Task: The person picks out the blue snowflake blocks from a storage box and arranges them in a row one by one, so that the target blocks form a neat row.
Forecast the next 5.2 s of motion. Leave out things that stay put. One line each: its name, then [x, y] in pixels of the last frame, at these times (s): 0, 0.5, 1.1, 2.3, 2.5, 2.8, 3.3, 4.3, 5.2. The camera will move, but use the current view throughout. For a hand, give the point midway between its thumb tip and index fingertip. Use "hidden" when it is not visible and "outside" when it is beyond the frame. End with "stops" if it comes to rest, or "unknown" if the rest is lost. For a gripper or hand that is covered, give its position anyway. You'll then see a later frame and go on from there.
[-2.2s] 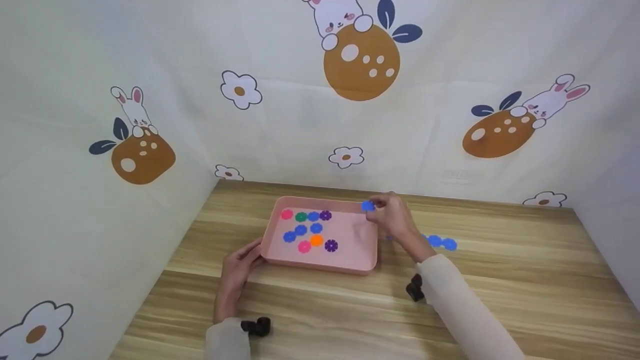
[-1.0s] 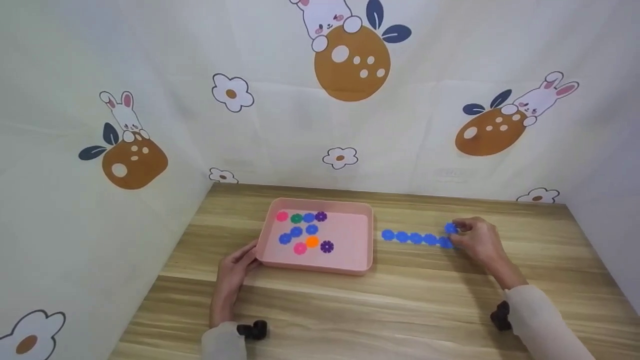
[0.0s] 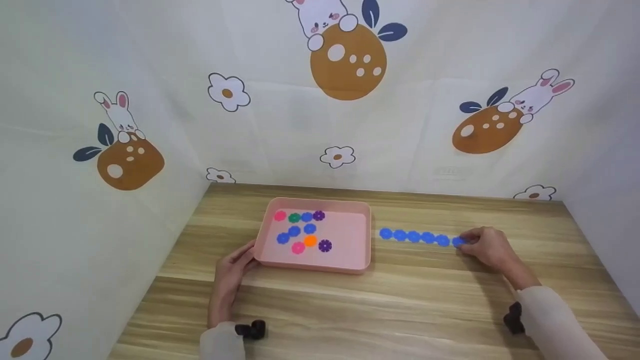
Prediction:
right hand: [455, 246] [436, 229] [362, 204] [310, 225] [308, 228] [306, 229] [305, 230] [307, 233] [300, 234]

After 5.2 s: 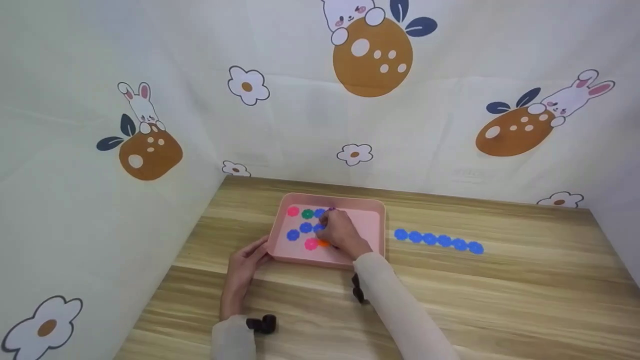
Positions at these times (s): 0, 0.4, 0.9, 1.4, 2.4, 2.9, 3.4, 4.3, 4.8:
blue snowflake block: [319, 228] [325, 225] [354, 212] [396, 210] [484, 234] [494, 248] stops
right hand: [314, 230] [319, 227] [348, 215] [392, 214] [478, 238] [488, 253] [463, 222] [359, 194] [331, 196]

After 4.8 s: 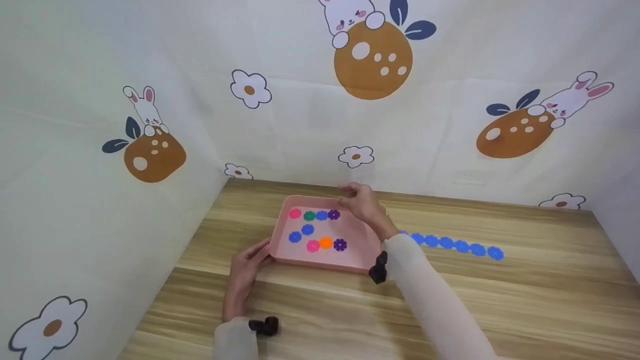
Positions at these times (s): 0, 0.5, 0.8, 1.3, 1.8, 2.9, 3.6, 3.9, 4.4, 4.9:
blue snowflake block: [322, 215] [322, 215] [322, 215] [322, 215] [321, 216] [321, 218] [317, 209] [328, 208] [362, 209] [403, 211]
right hand: [333, 198] [319, 209] [320, 213] [316, 215] [315, 217] [316, 220] [314, 210] [325, 210] [360, 211] [401, 211]

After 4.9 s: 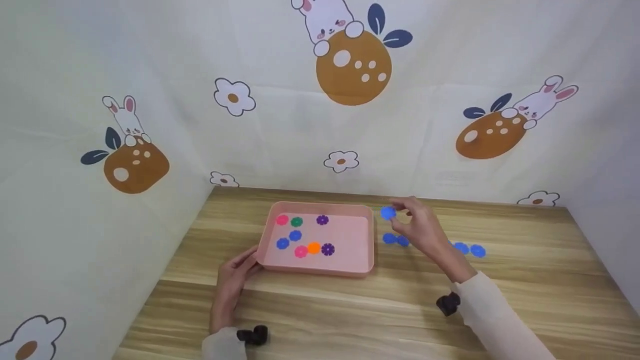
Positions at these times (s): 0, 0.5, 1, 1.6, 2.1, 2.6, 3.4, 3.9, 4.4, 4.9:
blue snowflake block: [388, 213] [433, 217] [477, 231] [496, 247] [495, 252] stops
right hand: [387, 214] [433, 219] [479, 232] [496, 249] [495, 249] [440, 208] [344, 192] [297, 205] [290, 223] [289, 234]

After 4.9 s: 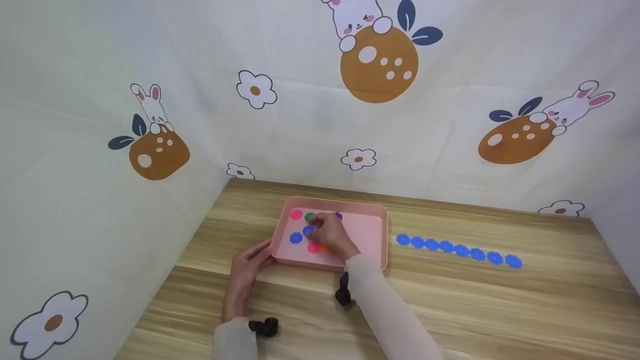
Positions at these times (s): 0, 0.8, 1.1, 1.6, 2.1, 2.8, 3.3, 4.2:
blue snowflake block: [308, 231] [308, 231] [308, 231] [314, 220] [327, 217] [376, 231] [427, 239] [510, 248]
right hand: [303, 229] [301, 231] [301, 231] [306, 223] [319, 220] [368, 235] [421, 242] [504, 252]

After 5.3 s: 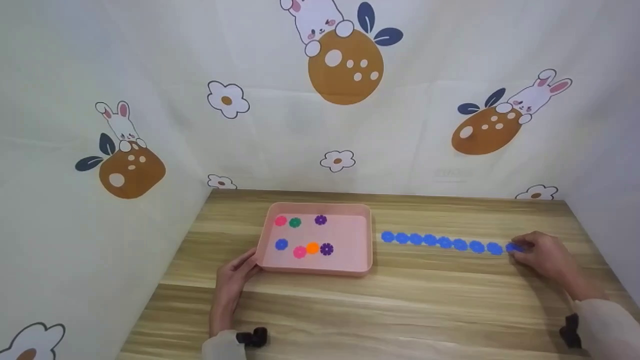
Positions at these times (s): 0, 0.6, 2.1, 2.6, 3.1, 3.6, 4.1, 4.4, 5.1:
blue snowflake block: [281, 244] [281, 244] [281, 244] [281, 244] [281, 244] [281, 245] [281, 244] [286, 234] [327, 215]
right hand: [508, 252] [479, 213] [290, 216] [275, 238] [276, 245] [275, 248] [275, 247] [280, 238] [325, 221]

